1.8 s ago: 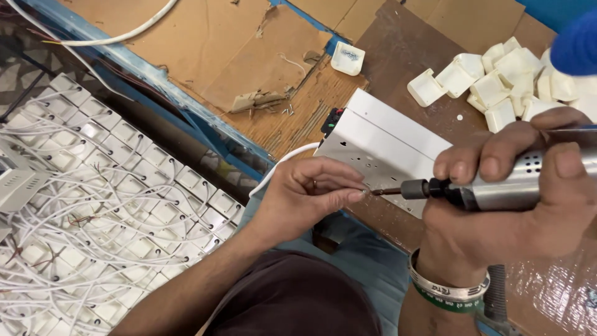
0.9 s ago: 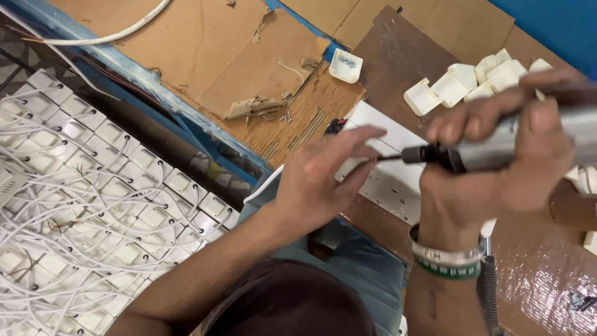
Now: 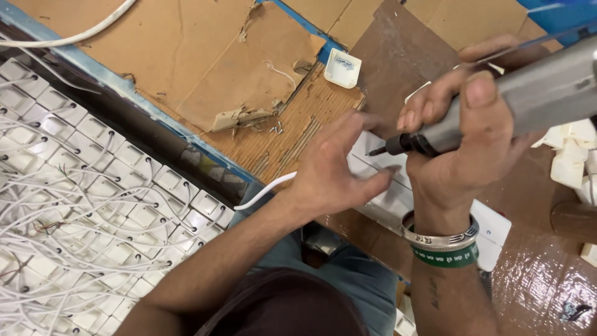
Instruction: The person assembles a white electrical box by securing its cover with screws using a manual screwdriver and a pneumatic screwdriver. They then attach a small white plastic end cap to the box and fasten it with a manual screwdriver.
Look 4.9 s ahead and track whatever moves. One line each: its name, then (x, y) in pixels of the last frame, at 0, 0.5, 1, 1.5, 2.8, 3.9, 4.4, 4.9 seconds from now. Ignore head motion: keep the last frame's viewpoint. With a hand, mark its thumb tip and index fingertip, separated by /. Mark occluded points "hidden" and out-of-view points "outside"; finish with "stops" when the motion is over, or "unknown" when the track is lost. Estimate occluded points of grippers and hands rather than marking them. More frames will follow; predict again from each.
white electrical box with cable: (410, 191) (408, 192) (405, 189) (403, 190) (399, 188) (412, 210) (426, 219) (373, 236)
silver pneumatic screwdriver with blue hose: (518, 103) (515, 116) (505, 103) (506, 106) (501, 105) outside (516, 304) (512, 303)
left hand: (387, 169)/(377, 122) (379, 158)/(367, 149) (380, 158)/(369, 147) (380, 156)/(367, 146) (378, 155)/(370, 141) (378, 159)/(375, 139) (376, 166)/(375, 129) (331, 205)/(328, 163)
right hand: (470, 93)/(471, 72) (449, 108)/(462, 81) (434, 102)/(453, 68) (441, 105)/(458, 76) (425, 109)/(444, 89) outside/(564, 158) (500, 296)/(538, 300) (449, 274)/(405, 269)

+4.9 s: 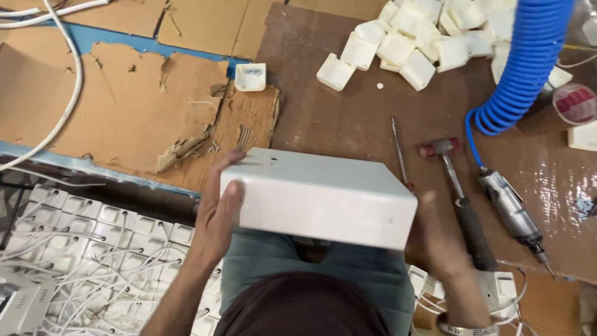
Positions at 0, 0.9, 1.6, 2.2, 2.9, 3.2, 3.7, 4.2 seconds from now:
white electrical box with cable: (319, 198) (347, 181) (334, 171) (330, 172) (322, 170) (316, 167) (317, 166) (325, 168)
red-headed mallet with black grip: (460, 198) (460, 198) (460, 198) (460, 198) (499, 179) (381, 88) (259, 98) (463, 70)
left hand: (240, 185)/(237, 155) (287, 214)/(267, 160) (284, 203)/(232, 139) (303, 172)/(269, 141) (363, 203)/(328, 138) (357, 198)/(322, 140) (352, 200)/(326, 143) (371, 198)/(331, 144)
right hand: (430, 202)/(396, 218) (382, 216)/(393, 182) (462, 171)/(418, 138) (442, 153)/(408, 144) (486, 188)/(499, 185) (416, 128)/(411, 87) (331, 71)/(265, 70) (473, 143)/(463, 121)

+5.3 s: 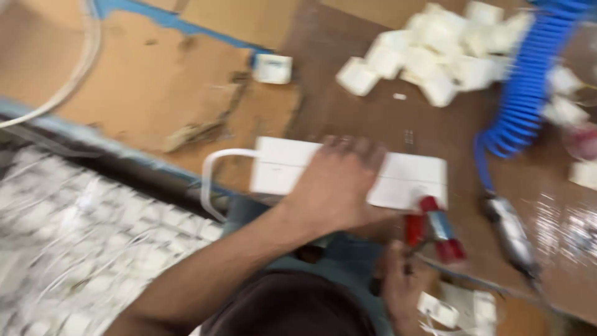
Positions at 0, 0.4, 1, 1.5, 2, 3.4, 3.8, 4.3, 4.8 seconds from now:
white electrical box with cable: (350, 175) (339, 198) (348, 172) stops
silver pneumatic screwdriver with blue hose: (512, 233) (512, 233) (512, 233) (512, 233) hidden hidden (526, 266) (531, 272) (523, 263)
red-headed mallet with black grip: (415, 247) (347, 262) (400, 241) (433, 192) (448, 219) stops
left hand: (386, 213)/(363, 157) (260, 143)/(283, 141) (265, 148)/(275, 134) (206, 194)/(206, 173) (221, 145)/(220, 134) (227, 135)/(222, 131) (184, 131)/(198, 130) (355, 254)/(364, 244) (370, 252)/(380, 240)
right hand: (393, 246)/(381, 268) (348, 265)/(335, 272) (384, 252)/(374, 265) (431, 200)/(442, 195) (425, 141)/(421, 132) (526, 210)/(518, 209) (541, 242)/(515, 239) (568, 287)/(555, 264) (549, 272)/(525, 269)

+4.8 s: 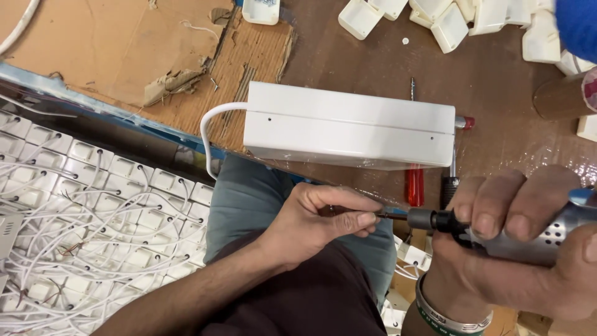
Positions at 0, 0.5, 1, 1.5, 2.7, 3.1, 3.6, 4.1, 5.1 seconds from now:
white electrical box with cable: (350, 126) (350, 126) (344, 132) (343, 131) (334, 137) (337, 135) (336, 136) (337, 135) (339, 132)
silver pneumatic screwdriver with blue hose: (536, 233) (565, 254) outside outside (583, 148) outside outside outside outside
small metal screw: (377, 214) (384, 224) (443, 151) (431, 148) hidden hidden hidden hidden hidden
left hand: (365, 221)/(376, 208) (379, 234)/(386, 221) (431, 161)/(426, 158) (433, 186)/(407, 133) (434, 162)/(418, 159) (435, 165)/(424, 156) (433, 166)/(419, 155) (431, 178)/(417, 157) (434, 158)/(430, 150)
right hand: (564, 243)/(536, 239) (572, 276)/(565, 250) (565, 138)/outside (537, 136)/(587, 101) (512, 146)/(533, 111) (521, 141)/(535, 96) (533, 137)/(552, 103) (522, 132)/(547, 99) (514, 124)/(533, 101)

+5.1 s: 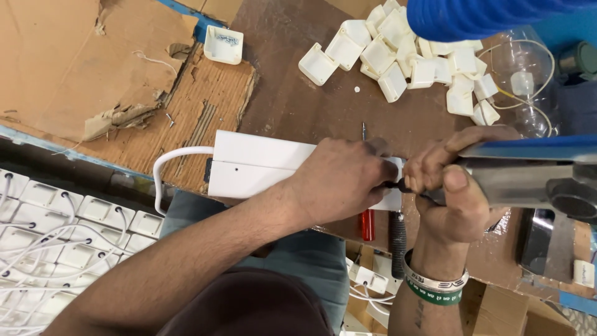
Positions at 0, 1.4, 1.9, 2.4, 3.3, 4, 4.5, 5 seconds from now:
silver pneumatic screwdriver with blue hose: (513, 179) (509, 184) (512, 179) (511, 185) (515, 180) (506, 176) (546, 252) (438, 234)
left hand: (383, 191)/(379, 184) (377, 200)/(374, 183) (379, 200)/(378, 183) (378, 202)/(375, 184) (378, 196)/(378, 182) (377, 198)/(380, 180) (298, 95)/(313, 96) (104, 252)/(118, 231)
right hand: (451, 173)/(462, 153) (445, 171)/(463, 156) (448, 169)/(465, 147) (448, 172)/(467, 151) (446, 173)/(459, 154) (444, 165)/(458, 144) outside/(551, 230) (460, 214)/(440, 222)

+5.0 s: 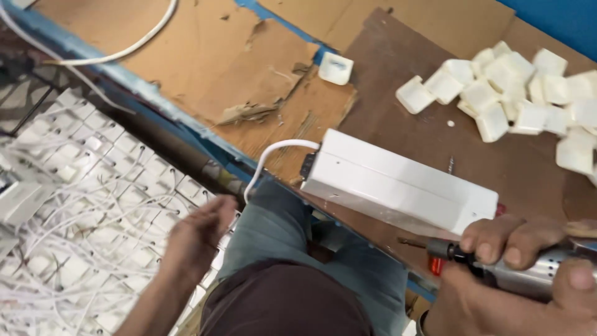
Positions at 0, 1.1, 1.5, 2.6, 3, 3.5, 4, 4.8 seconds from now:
white electrical box with cable: (401, 185) (401, 185) (401, 185) (399, 177) (397, 177) (398, 179) (397, 178) (408, 173)
silver pneumatic screwdriver with blue hose: (532, 271) (456, 210) (466, 174) (438, 112) (442, 115) (447, 121) (431, 113) (494, 98)
small metal screw: hidden (344, 210) (346, 182) (340, 154) (340, 154) (343, 154) stops
left hand: (211, 208)/(222, 196) (327, 213)/(337, 203) (340, 186)/(338, 152) (347, 157)/(326, 118) (346, 157)/(326, 116) (346, 157)/(328, 117) (347, 157)/(330, 120) (356, 170)/(331, 120)
right hand: (564, 254)/(536, 260) (446, 201)/(466, 163) (479, 163)/(486, 120) (381, 111)/(402, 83) (392, 112)/(411, 92) (395, 124)/(419, 86) (378, 115)/(399, 89) (458, 84)/(463, 82)

